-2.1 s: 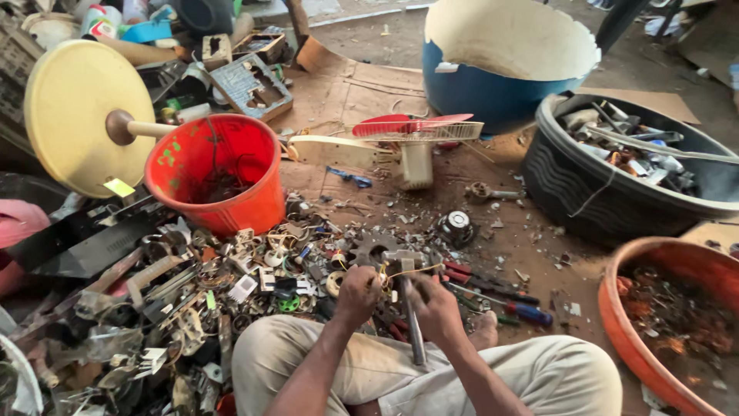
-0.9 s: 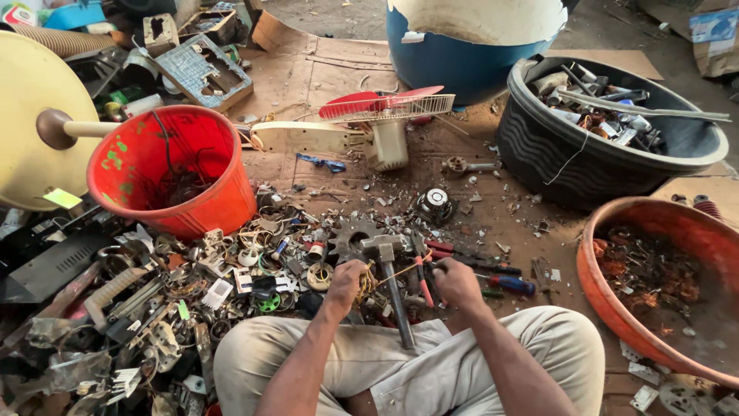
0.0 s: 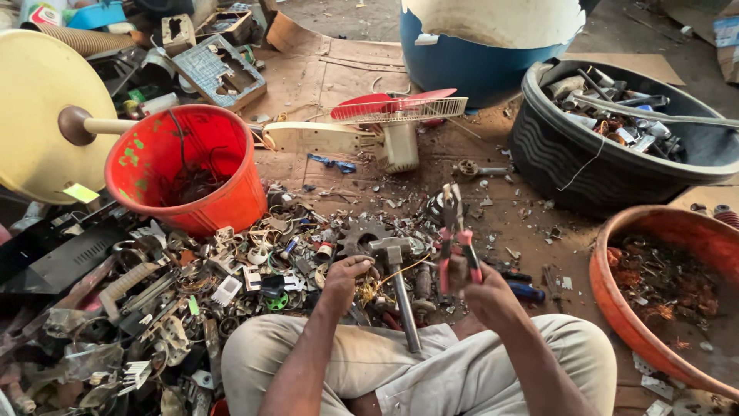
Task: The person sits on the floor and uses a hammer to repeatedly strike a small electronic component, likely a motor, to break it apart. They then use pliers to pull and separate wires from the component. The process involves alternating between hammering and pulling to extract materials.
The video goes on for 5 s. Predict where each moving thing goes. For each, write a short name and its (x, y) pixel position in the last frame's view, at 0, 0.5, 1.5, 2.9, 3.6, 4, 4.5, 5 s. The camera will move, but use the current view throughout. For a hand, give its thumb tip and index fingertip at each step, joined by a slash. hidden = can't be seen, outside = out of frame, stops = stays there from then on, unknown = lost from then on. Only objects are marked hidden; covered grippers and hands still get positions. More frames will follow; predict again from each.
red-handled pliers: (456, 239) (400, 316) (402, 310) (409, 290) (406, 306) (407, 310) (410, 289) (405, 302)
small component with yellow wires: (368, 284) (365, 285) (366, 288) (369, 288) (368, 292) (367, 295) (364, 302) (367, 288)
left hand: (368, 263)/(374, 263) (368, 263)/(374, 260) (375, 267)/(378, 269) (369, 261)/(373, 269) (376, 262)/(379, 270) (376, 268)/(375, 268) (373, 276)/(364, 283) (370, 257)/(370, 264)
right hand: (464, 297)/(443, 260) (417, 353)/(393, 321) (417, 344)/(411, 334) (438, 321)/(423, 301) (430, 346)/(406, 330) (427, 347)/(417, 343) (436, 294)/(433, 276) (424, 338)/(405, 325)

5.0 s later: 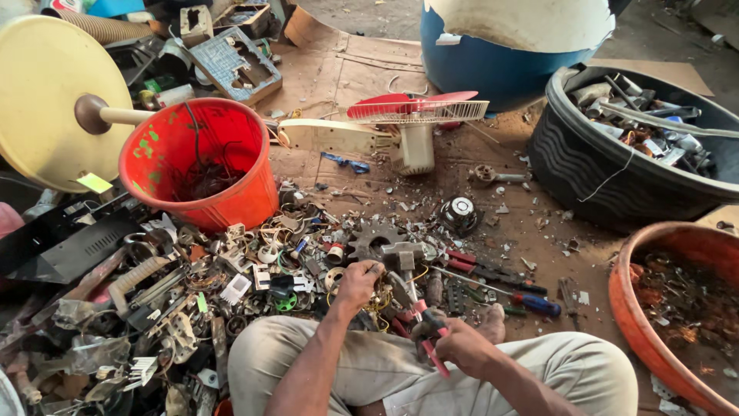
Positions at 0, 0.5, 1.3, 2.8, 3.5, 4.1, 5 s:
left hand: (382, 265)/(382, 271) (386, 271)/(385, 271) (389, 281)/(382, 287) (386, 268)/(392, 272) (383, 270)/(387, 272) (378, 274)/(381, 273) (378, 277)/(382, 273)
right hand: (436, 353)/(416, 337) (446, 353)/(419, 340) (453, 338)/(451, 329) (439, 354)/(418, 335) (434, 360)/(417, 344) (431, 360)/(413, 345) (436, 362)/(414, 350)

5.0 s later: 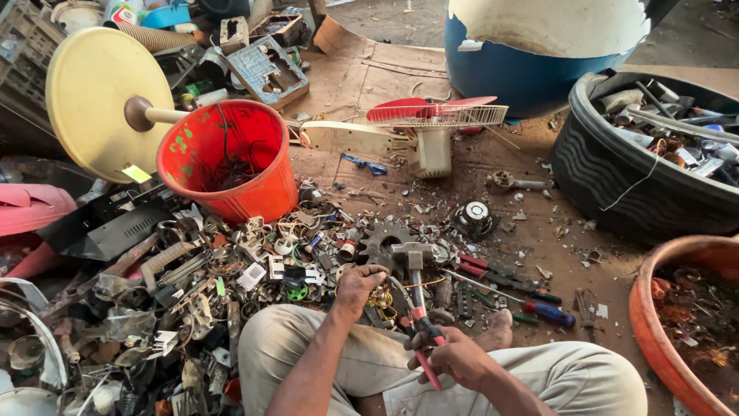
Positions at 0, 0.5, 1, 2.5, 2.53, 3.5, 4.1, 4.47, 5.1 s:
red-handled pliers: (416, 322) (417, 323) (418, 327) (429, 322) (430, 319) (429, 324) (430, 325) (431, 319) (449, 310)
small component with yellow wires: (380, 298) (381, 298) (381, 301) (374, 306) (373, 306) (379, 302) (380, 304) (376, 313) (378, 297)
left hand: (384, 275)/(387, 272) (382, 275)/(385, 271) (385, 279)/(389, 277) (395, 280)/(385, 292) (394, 279)/(386, 291) (393, 271)/(387, 286) (396, 276)/(389, 286) (394, 286)/(393, 293) (375, 268)/(381, 272)
right hand: (433, 361)/(413, 347) (437, 361)/(418, 346) (439, 365)/(421, 350) (454, 352)/(449, 342) (456, 347)/(451, 337) (449, 363)/(429, 349) (454, 363)/(435, 351) (458, 342)/(454, 334) (463, 339)/(452, 320)

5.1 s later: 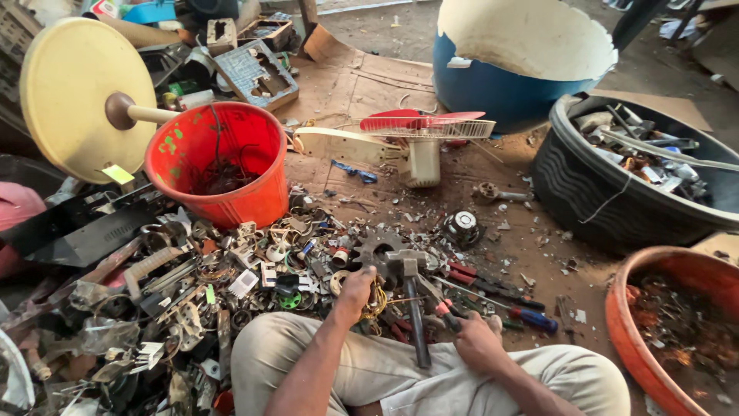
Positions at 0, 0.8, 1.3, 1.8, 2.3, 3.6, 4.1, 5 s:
red-handled pliers: (445, 310) hidden hidden hidden hidden hidden hidden (444, 325)
small component with yellow wires: (375, 297) (396, 309) (404, 309) (409, 317) (417, 331) (441, 351) (443, 353) (389, 287)
left hand: (372, 269)/(378, 272) (401, 301)/(407, 300) (402, 307)/(407, 304) (409, 307)/(414, 307) (418, 337)/(423, 328) (434, 342)/(433, 335) (435, 352)/(442, 348) (379, 267)/(384, 266)
right hand: (459, 338)/(448, 319) (418, 305)/(417, 300) (417, 313)/(419, 306) (420, 318)/(415, 303) (425, 325)/(426, 325) (461, 329)/(444, 341) (442, 359)/(443, 370) (635, 297)/(649, 299)

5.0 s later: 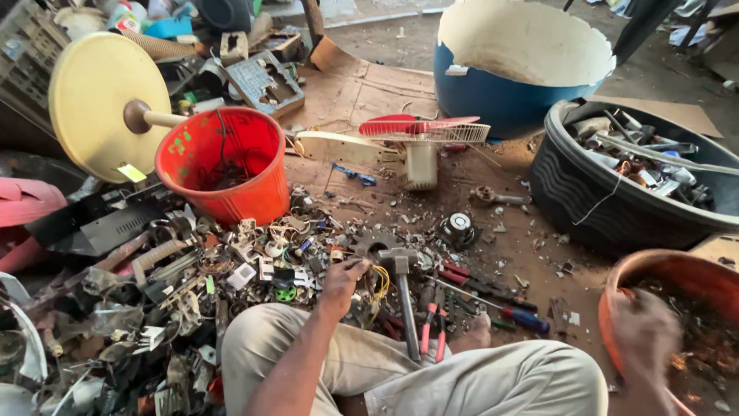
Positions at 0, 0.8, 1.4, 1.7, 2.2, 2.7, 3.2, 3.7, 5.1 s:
metal-handled hammer: (405, 300) (405, 300) (405, 300) (407, 297) (393, 294) (394, 271) (414, 269) (425, 270) (390, 277)
small component with yellow wires: (375, 282) (379, 291) (372, 281) (351, 267) (352, 271) stops
left hand: (366, 263)/(370, 262) (376, 272)/(375, 268) (385, 295)/(374, 282) (362, 276)/(350, 271) (360, 278)/(352, 279) stops
right hand: (611, 293)/(626, 296) (410, 282)/(398, 276) (405, 279)/(399, 274) (401, 284)/(412, 276) (382, 281)/(381, 287) (380, 279)/(393, 259) (393, 270)/(401, 266) (400, 271)/(405, 272) (384, 289)/(392, 278)

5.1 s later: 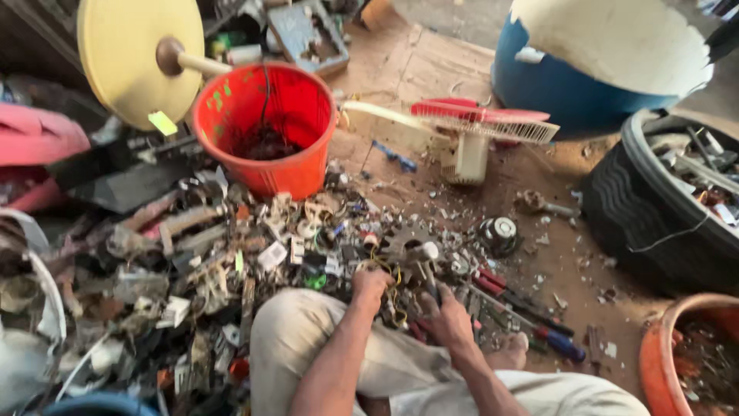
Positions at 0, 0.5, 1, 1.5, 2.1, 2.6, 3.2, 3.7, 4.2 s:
metal-handled hammer: (431, 283) (445, 314) (451, 314) stops
small component with yellow wires: (386, 270) (388, 270) (409, 282) (403, 283) (414, 287) (409, 277) (379, 254) (387, 248) (387, 247)
left hand: (392, 278)/(386, 276) (396, 281)/(388, 273) (410, 301)/(404, 286) (405, 299)/(398, 282) (417, 303)/(407, 292) (412, 293)/(404, 280) (386, 268)/(372, 258) (388, 258)/(375, 252) (390, 257)/(376, 249)
right hand: (427, 298)/(435, 285) (436, 300)/(438, 313) (438, 284)/(427, 279) (432, 300)/(427, 300) (448, 289)/(436, 288) (450, 297)/(438, 285) (502, 302)/(496, 285) (409, 260)/(407, 253) (407, 262)/(406, 258)

